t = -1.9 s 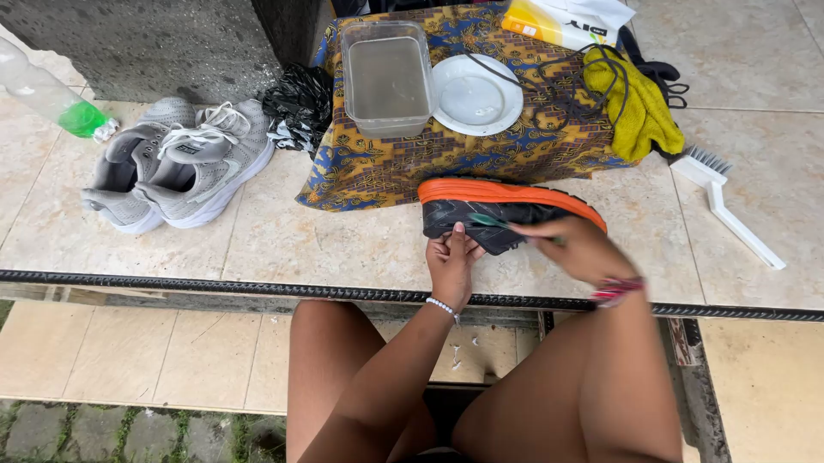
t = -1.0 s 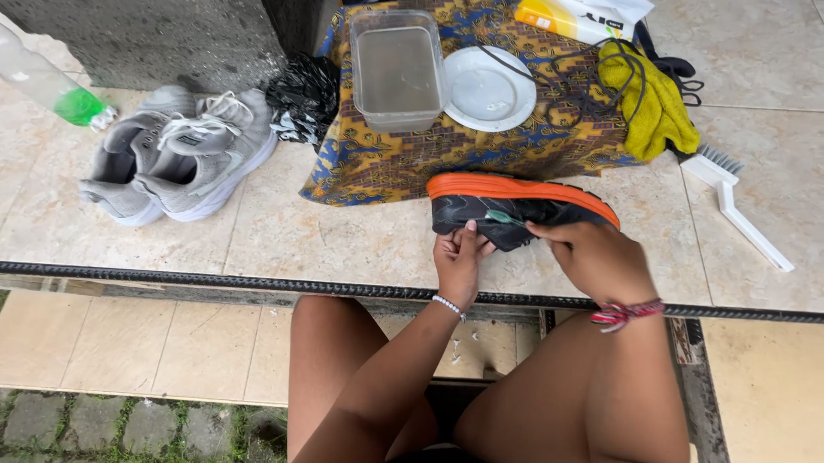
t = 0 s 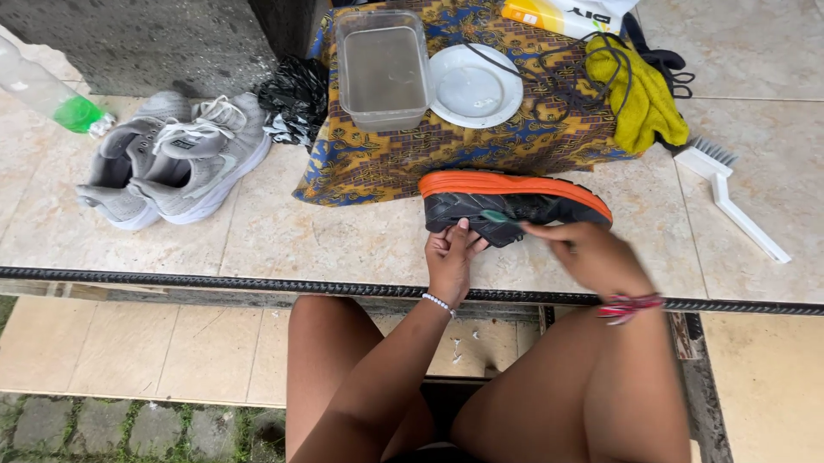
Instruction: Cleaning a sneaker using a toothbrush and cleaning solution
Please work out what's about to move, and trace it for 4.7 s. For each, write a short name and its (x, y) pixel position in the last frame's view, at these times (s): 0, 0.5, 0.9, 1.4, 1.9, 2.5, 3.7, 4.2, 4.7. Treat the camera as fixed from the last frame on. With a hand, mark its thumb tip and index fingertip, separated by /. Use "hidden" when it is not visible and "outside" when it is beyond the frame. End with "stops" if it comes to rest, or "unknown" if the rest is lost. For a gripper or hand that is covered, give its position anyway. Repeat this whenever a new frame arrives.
black sneaker with orange sole: (510, 205) (509, 203) (510, 203) (510, 203) (510, 204) (510, 203) (510, 200) (516, 195) (529, 214)
green toothbrush: (515, 223) (502, 217) (510, 209) (495, 215) (487, 212) (540, 211) (517, 218) (550, 198) (585, 232)
left hand: (463, 223)/(462, 223) (464, 220)/(465, 220) (461, 220)/(460, 221) (463, 221)/(462, 220) (462, 221)/(463, 222) (464, 222)/(464, 227) (433, 217)/(446, 226) (454, 208)/(465, 205) (482, 173)/(487, 171)
right hand: (553, 244)/(520, 231) (536, 230)/(509, 222) (541, 222)/(516, 214) (526, 227)/(501, 216) (515, 228)/(493, 217) (569, 231)/(550, 214) (540, 229)/(526, 213) (582, 193)/(574, 198) (628, 188)/(616, 221)

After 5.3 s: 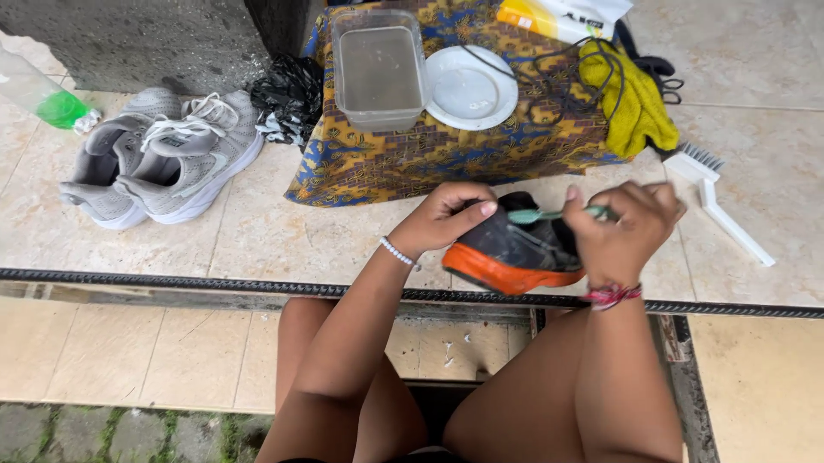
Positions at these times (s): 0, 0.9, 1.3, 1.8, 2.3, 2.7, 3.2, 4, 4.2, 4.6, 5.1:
black sneaker with orange sole: (518, 247) (503, 246) (514, 257) (521, 260) (514, 233) (516, 237) (514, 226) (511, 215) (512, 215) (506, 213) (507, 220)
green toothbrush: (554, 215) (506, 239) (526, 224) (532, 228) (508, 250) (533, 228) (535, 216) (544, 207) (496, 231) (518, 204) (544, 204)
left hand: (493, 201)/(497, 220) (491, 207)/(471, 232) (497, 223)/(480, 246) (502, 228)/(496, 250) (469, 204)/(470, 220) (480, 198)/(483, 220) (474, 189)/(472, 211) (445, 180)/(453, 216) (442, 185)/(450, 219) (436, 193)/(447, 223) (438, 193)/(450, 224)
right hand: (572, 188)/(592, 215) (498, 216)/(532, 229) (519, 205)/(552, 211) (525, 205)/(563, 213) (500, 230)/(531, 229) (535, 211)/(562, 222) (539, 198)/(563, 214) (550, 191)/(571, 209) (496, 215)/(522, 223) (522, 198)/(543, 213) (554, 190)/(574, 203)

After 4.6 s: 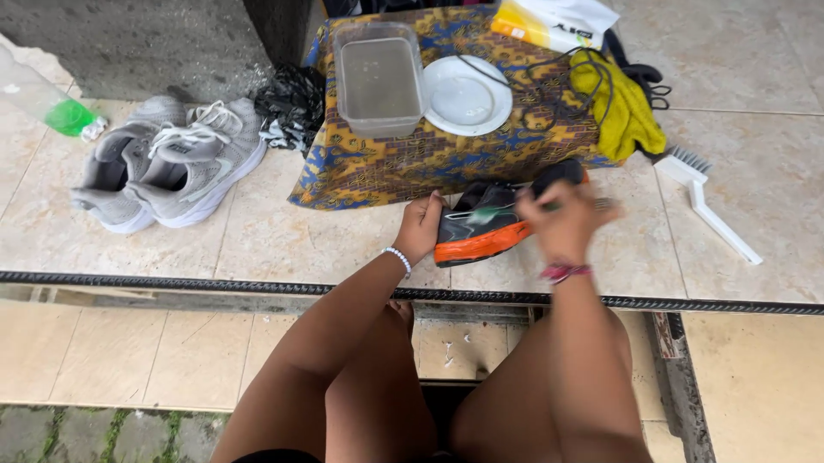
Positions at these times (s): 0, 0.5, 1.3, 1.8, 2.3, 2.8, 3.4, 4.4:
green toothbrush: (514, 207) (538, 207) (543, 209) (506, 226) (491, 226) (524, 202) (475, 240) (508, 216)
left hand: (435, 198)/(446, 226) (437, 198)/(449, 228) (448, 213)/(438, 233) (465, 205)/(447, 224) (456, 200)/(443, 222) (456, 202)/(446, 223) stops
right hand: (517, 201)/(537, 215) (548, 193)/(566, 205) (557, 199)/(572, 210) (515, 212)/(524, 219) (500, 209)/(515, 218) (534, 187)/(547, 200) (471, 225)/(490, 234) (514, 197)/(528, 211)

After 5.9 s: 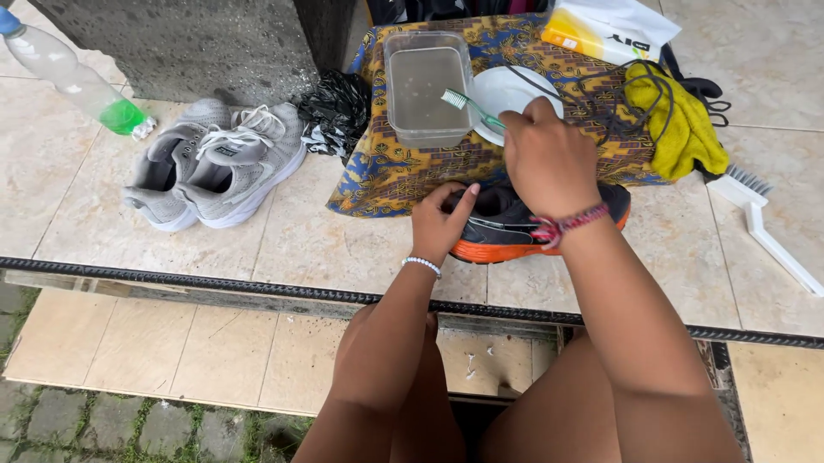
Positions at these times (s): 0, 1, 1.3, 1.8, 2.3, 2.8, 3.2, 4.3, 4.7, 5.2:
black sneaker with orange sole: (528, 221) (537, 215) (537, 215) (542, 215) (547, 223) (549, 238) stops
green toothbrush: (482, 114) (481, 234) (484, 227) (480, 220) (509, 248) (528, 217) (560, 126) (526, 142) (561, 141) (539, 153)
left hand: (479, 188)/(471, 190) (444, 177)/(472, 193) (447, 181)/(470, 196) (450, 183)/(476, 198) (467, 196)/(485, 206) (473, 202)/(488, 194) (475, 206)/(490, 193) (495, 207)/(478, 155) (502, 208)/(486, 155) (505, 207)/(489, 153)
right hand: (512, 134)/(504, 125) (504, 259)/(490, 243) (502, 256)/(491, 235) (494, 248)/(483, 229) (516, 262)/(503, 263) (557, 250)/(539, 226) (580, 149)/(573, 128) (548, 160)/(532, 144) (579, 162)/(571, 145) (563, 182)/(546, 156)

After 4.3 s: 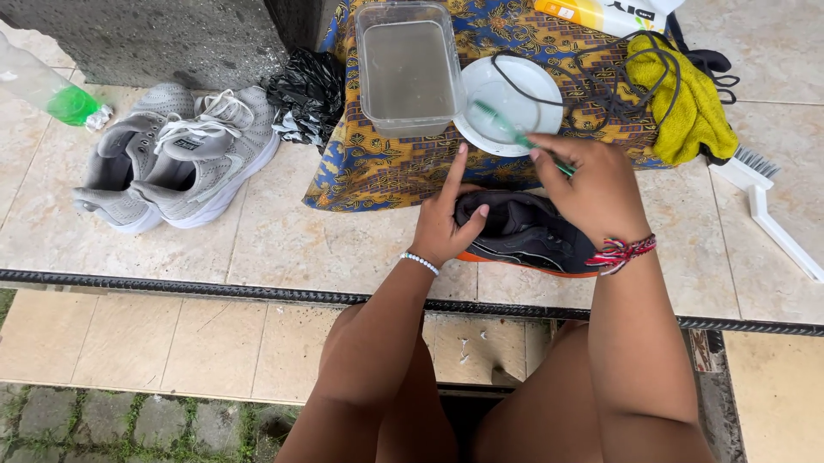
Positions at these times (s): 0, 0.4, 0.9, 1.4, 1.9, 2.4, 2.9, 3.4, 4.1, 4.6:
black sneaker with orange sole: (541, 233) (540, 232) (541, 233) (541, 236) (547, 234) (548, 236) (543, 235) (541, 237) (519, 218) (520, 214)
green toothbrush: (515, 132) (554, 132) (530, 146) (525, 142) (506, 135) (524, 122) (507, 133) (544, 191) (548, 201) (530, 224)
left hand: (482, 206)/(462, 147) (490, 206)/(471, 148) (493, 205)/(474, 146) (492, 205)/(472, 145) (491, 205)/(472, 147) (490, 205)/(471, 147) (488, 205)/(469, 144) (487, 219)/(478, 178) (439, 188)/(447, 183) (439, 182)/(446, 185)
right hand: (540, 154)/(522, 135) (574, 155)/(565, 136) (556, 178)/(537, 149) (549, 176)/(529, 150) (531, 158)/(511, 140) (545, 145)/(527, 124) (537, 149)/(516, 128) (575, 218)/(552, 191) (579, 228)/(559, 211) (558, 245)/(531, 218)

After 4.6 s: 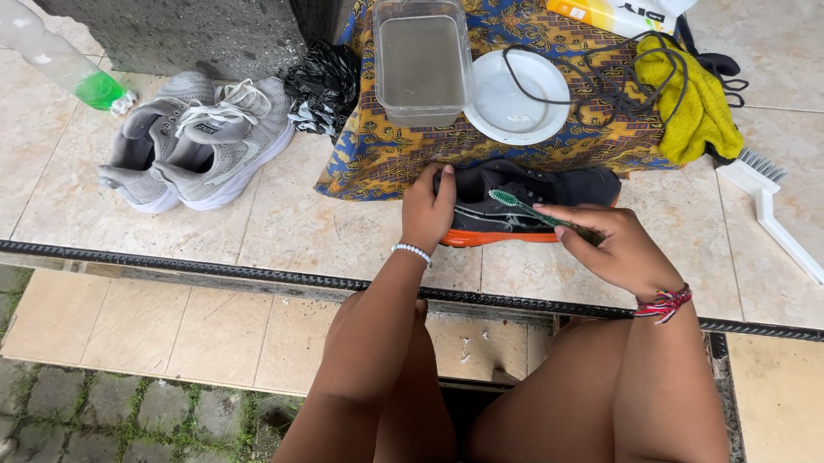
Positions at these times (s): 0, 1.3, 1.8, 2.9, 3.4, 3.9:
green toothbrush: (534, 212) (561, 187) (557, 180) (502, 225) (513, 217) (522, 205)
left hand: (448, 170)/(454, 175) (515, 176)/(505, 183) (489, 189)/(472, 167) (471, 196)/(467, 166) (490, 208)/(475, 173) (501, 213)/(482, 179)
right hand: (562, 233)/(535, 206) (581, 208)/(565, 181) (576, 211)/(566, 178) (522, 266)/(503, 227) (528, 256)/(512, 221) (538, 233)/(523, 204)

